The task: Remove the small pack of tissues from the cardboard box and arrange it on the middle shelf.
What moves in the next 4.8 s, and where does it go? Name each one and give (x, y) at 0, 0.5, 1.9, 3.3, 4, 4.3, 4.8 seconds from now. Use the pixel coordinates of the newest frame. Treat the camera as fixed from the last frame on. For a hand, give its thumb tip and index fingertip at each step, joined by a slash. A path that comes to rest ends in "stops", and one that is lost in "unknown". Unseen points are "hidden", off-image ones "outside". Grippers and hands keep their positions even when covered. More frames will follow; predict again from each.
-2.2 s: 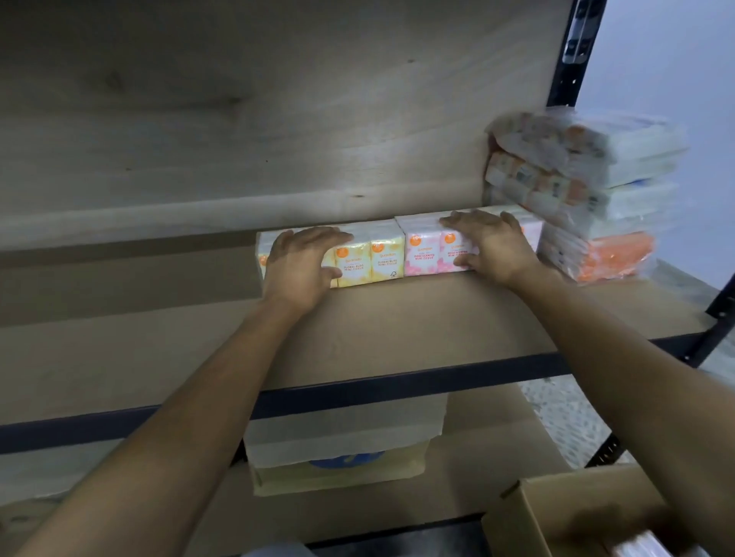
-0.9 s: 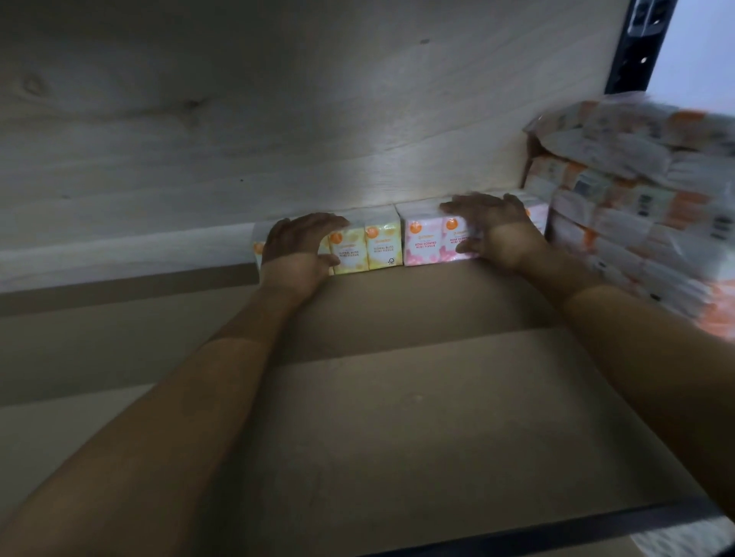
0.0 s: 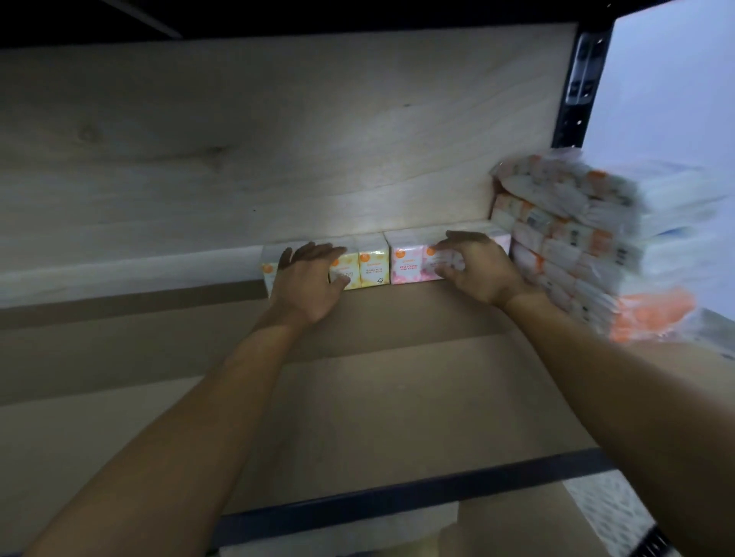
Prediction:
left hand: (346, 272)/(341, 242) (393, 329)/(381, 292) outside outside outside outside (415, 538)/(422, 505)
right hand: (436, 269)/(436, 248) (472, 336)/(473, 315) outside outside outside unknown

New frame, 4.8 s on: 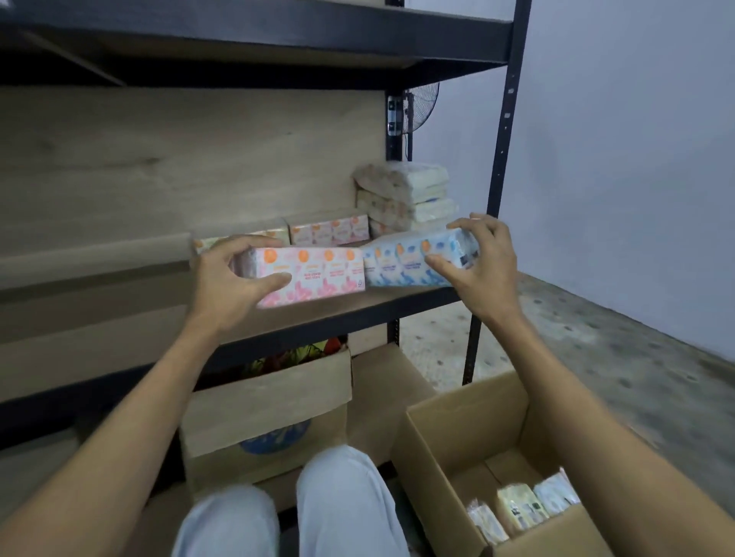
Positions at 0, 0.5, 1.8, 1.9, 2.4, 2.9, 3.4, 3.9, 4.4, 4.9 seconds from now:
pink tissue multipack: (305, 274) (251, 291) (239, 293) (239, 292) (244, 281) (244, 269) (243, 264) (245, 264) (245, 257) (245, 257)
blue tissue multipack: (418, 258) (360, 270) (359, 266) (359, 263) (350, 250) (341, 241) stops
left hand: (288, 280)/(283, 247) (212, 302)/(211, 271) (253, 284)/(249, 258) (252, 284)/(249, 259) (257, 274)/(254, 251) (260, 263)/(258, 241) (261, 259)/(259, 237) (260, 259)/(259, 236) (272, 263)/(272, 240) (361, 292)/(364, 272)
right hand: (429, 256)/(451, 228) (379, 277)/(388, 251) (327, 275)/(327, 244) (331, 275)/(328, 245) (334, 269)/(323, 240) (326, 256)/(319, 228) (322, 254)/(316, 227) (323, 251)/(316, 223) (333, 258)/(324, 237) (386, 299)/(381, 283)

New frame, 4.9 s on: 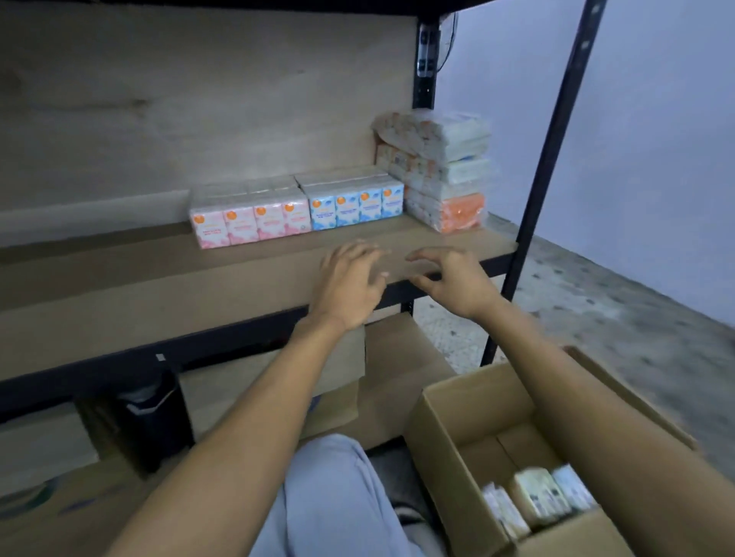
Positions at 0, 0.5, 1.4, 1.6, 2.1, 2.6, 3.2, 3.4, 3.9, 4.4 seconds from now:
yellow-orange tissue multipack: (504, 510) (504, 510) (507, 525) (513, 529) (511, 517) (502, 463) (508, 410) (506, 383) (421, 270) (276, 274)
yellow tissue multipack: (539, 495) (539, 495) (535, 502) (536, 500) (537, 498) (553, 466) (599, 429) (614, 405) (556, 284) (399, 268)
left hand: (386, 269)/(389, 246) (508, 398)/(509, 375) (528, 507)/(491, 491) (538, 509)/(493, 492) (536, 495)/(510, 493) (529, 461)/(517, 449) (520, 400)/(512, 367) (512, 367)/(508, 330) (413, 262)/(409, 209) (269, 296)/(269, 243)
right hand: (414, 277)/(408, 258) (510, 420)/(507, 395) (511, 487)/(513, 469) (511, 480)/(514, 465) (513, 486)/(518, 468) (537, 454)/(542, 441) (596, 413)/(599, 398) (612, 385)/(617, 366) (554, 266)/(565, 244) (416, 265)/(425, 246)

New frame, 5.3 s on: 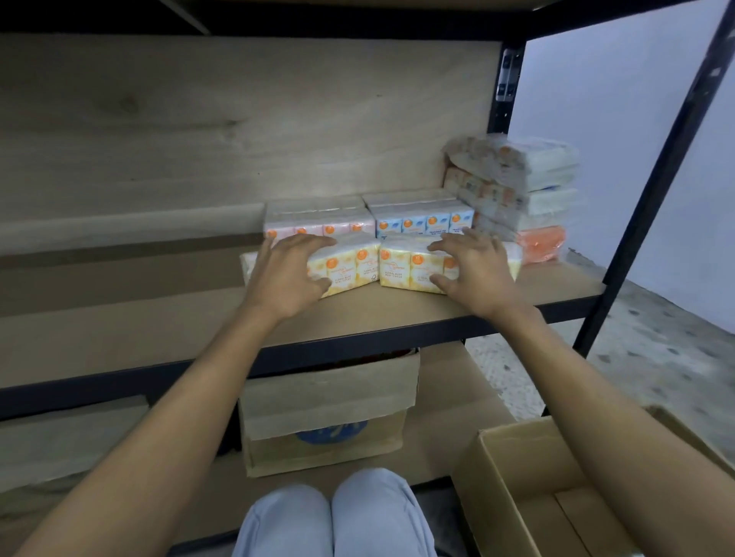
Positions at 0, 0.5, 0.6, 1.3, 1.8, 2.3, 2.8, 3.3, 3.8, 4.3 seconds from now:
yellow-orange tissue multipack: (311, 269) (313, 269) (314, 265) (321, 254) stops
yellow tissue multipack: (449, 264) (452, 260) (451, 257) (439, 245) (440, 245) (439, 244) (433, 236) stops
left hand: (327, 278)/(332, 237) (333, 268)/(329, 239) (333, 268)/(331, 238) (338, 257)/(338, 231) (339, 256)/(339, 230) (338, 256)/(340, 229) (359, 264)/(356, 237) (478, 323)/(470, 296) (622, 445)/(607, 416) (660, 526)/(639, 506)
right hand: (433, 275)/(432, 244) (423, 271)/(422, 236) (426, 268)/(422, 233) (421, 256)/(416, 223) (418, 254)/(414, 221) (421, 253)/(415, 218) (426, 265)/(426, 237) (500, 329)/(502, 306) (633, 454)/(636, 429) (661, 528)/(657, 504)

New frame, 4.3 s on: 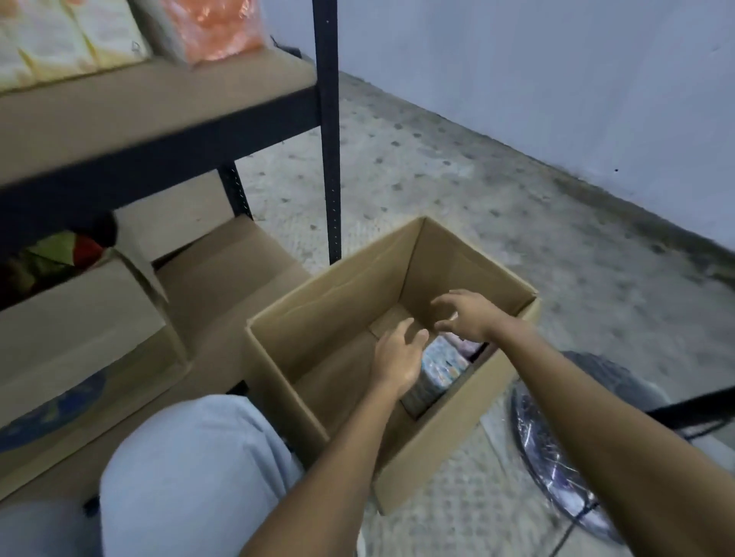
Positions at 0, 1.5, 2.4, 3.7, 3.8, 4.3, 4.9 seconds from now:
blue tissue multipack: (438, 370) (396, 361) (281, 305) hidden hidden outside outside
pink tissue multipack: (464, 341) (446, 342) (461, 266) outside outside outside outside
left hand: (425, 331)/(412, 319) (409, 353)/(392, 336) (293, 291)/(263, 227) unknown
right hand: (431, 326)/(430, 305) (450, 344)/(442, 320) (474, 256)/(473, 193) outside outside (35, 112)/outside outside

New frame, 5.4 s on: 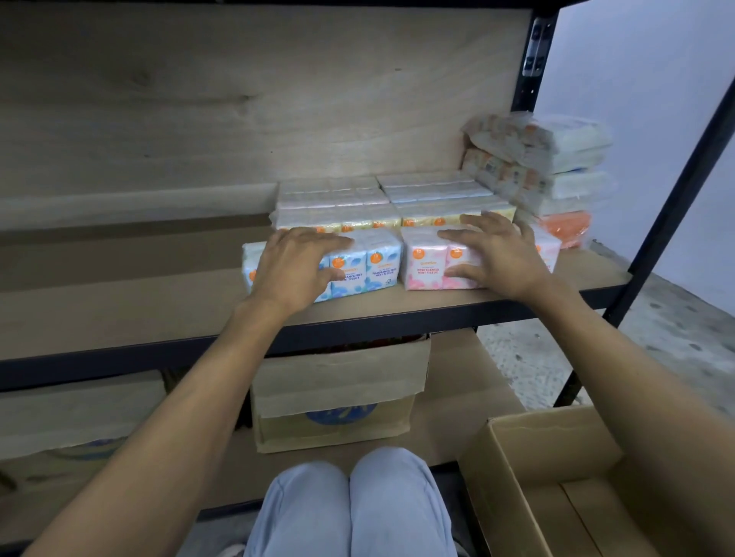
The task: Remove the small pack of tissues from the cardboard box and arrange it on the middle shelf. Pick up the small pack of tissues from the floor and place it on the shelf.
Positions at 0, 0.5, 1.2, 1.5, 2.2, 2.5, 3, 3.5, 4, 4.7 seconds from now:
blue tissue multipack: (322, 265) (335, 261) (343, 253) (343, 252) (342, 253) (343, 253) (346, 258) (346, 258) hidden hidden
left hand: (342, 271)/(347, 235) (363, 264)/(366, 233) (368, 256)/(369, 228) (370, 255)/(371, 228) (368, 257)/(372, 224) (368, 257)/(368, 219) (348, 293)/(344, 258) (319, 443)/(311, 404) (318, 550)/(311, 521) outside
right hand: (446, 268)/(444, 229) (456, 263)/(453, 228) (454, 253)/(451, 220) (453, 253)/(450, 219) (450, 257)/(449, 220) (451, 254)/(448, 218) (388, 302)/(389, 261) (338, 445)/(339, 406) (345, 546)/(347, 527) outside

